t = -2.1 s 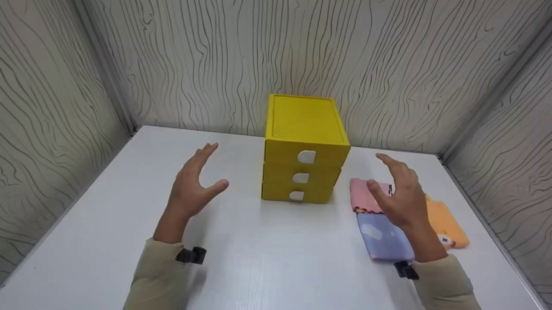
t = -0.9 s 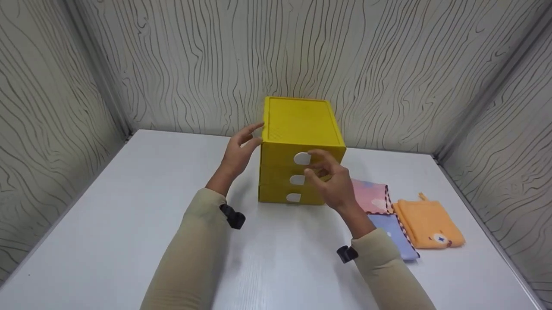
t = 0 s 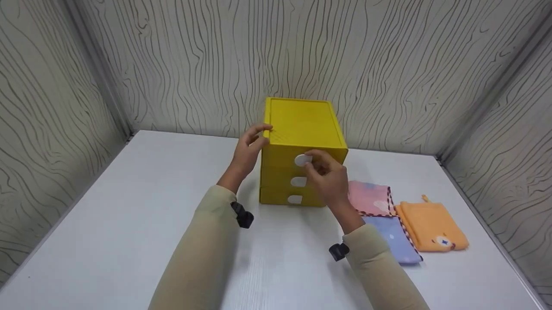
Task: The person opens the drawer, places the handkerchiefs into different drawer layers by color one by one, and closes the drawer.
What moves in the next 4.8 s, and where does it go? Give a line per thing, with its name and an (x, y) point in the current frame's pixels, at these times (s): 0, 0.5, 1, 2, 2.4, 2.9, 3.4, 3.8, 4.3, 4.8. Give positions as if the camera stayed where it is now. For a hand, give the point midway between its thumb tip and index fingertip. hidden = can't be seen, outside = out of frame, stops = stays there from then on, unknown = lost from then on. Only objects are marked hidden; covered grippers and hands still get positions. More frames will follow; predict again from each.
yellow drawer with white handle: (303, 158) (303, 160) (302, 164) (303, 173) (303, 177) (304, 182) (305, 189) (306, 192) stops
right hand: (313, 166) (313, 168) (314, 175) (315, 187) (316, 191) (316, 199) (316, 209) (317, 213) (319, 218) (338, 240)

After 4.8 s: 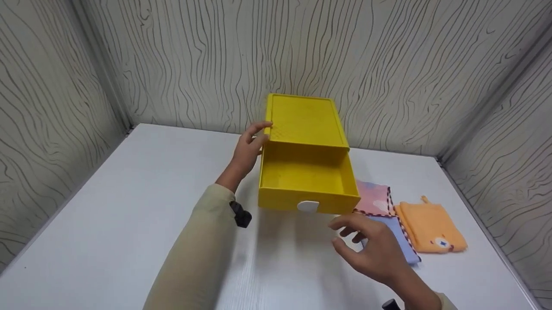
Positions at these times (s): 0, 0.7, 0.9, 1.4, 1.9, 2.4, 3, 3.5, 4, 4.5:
light blue handkerchief: (393, 232) (393, 232) (393, 232) (393, 232) (393, 232) (368, 231) (366, 228) stops
right hand: (337, 239) (363, 246) (366, 247) (369, 254) (367, 258) (370, 256) (370, 261) (378, 256) (388, 250) (393, 241)

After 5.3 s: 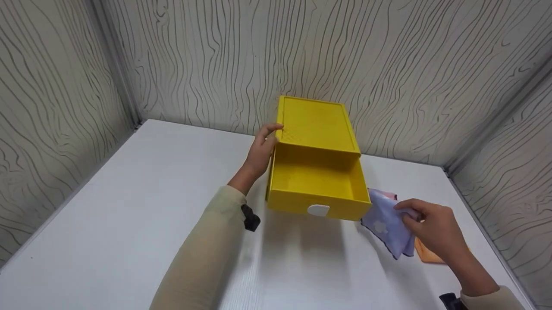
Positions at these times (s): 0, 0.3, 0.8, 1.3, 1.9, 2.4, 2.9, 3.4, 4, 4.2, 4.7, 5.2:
light blue handkerchief: (389, 223) (394, 202) (405, 170) (401, 152) (352, 156) (329, 159) (314, 155) (302, 162) (301, 163) (302, 161) (301, 160) (308, 169)
right hand: (408, 221) (417, 204) (433, 173) (435, 155) (383, 156) (352, 160) (333, 158) (319, 170) (317, 178) (320, 173) (314, 182) (318, 178)

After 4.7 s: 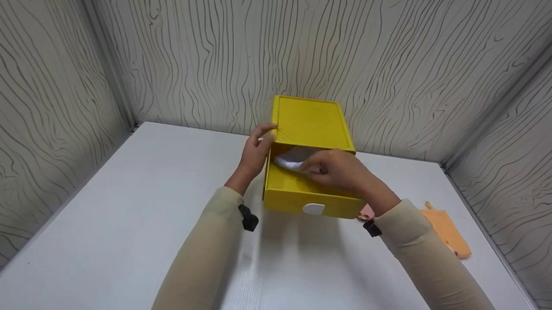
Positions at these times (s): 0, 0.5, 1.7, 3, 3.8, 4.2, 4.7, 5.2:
yellow drawer with white handle: (314, 195) (314, 195) (314, 195) (312, 196) (312, 193) (311, 188) (311, 179) (310, 168)
light blue handkerchief: (297, 159) (303, 168) (307, 165) (307, 165) (307, 165) (307, 165) (307, 165) hidden
right hand: (309, 181) (314, 177) (333, 207) (324, 220) (324, 210) (325, 205) (324, 193) (322, 177)

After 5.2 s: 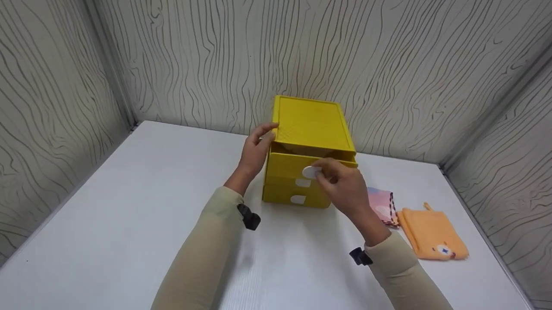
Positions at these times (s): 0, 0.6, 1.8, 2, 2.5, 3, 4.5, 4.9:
right hand: (322, 177) (321, 166) (323, 177) (321, 186) (314, 192) stops

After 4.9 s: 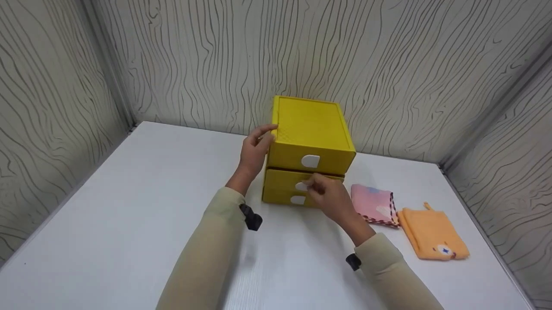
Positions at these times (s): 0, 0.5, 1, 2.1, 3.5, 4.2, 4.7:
yellow drawer with white handle: (301, 183) (301, 186) (301, 189) (302, 194) (303, 207) (303, 212) (304, 215)
right hand: (313, 195) (313, 199) (313, 203) (313, 209) (314, 228) (315, 234) (315, 236)

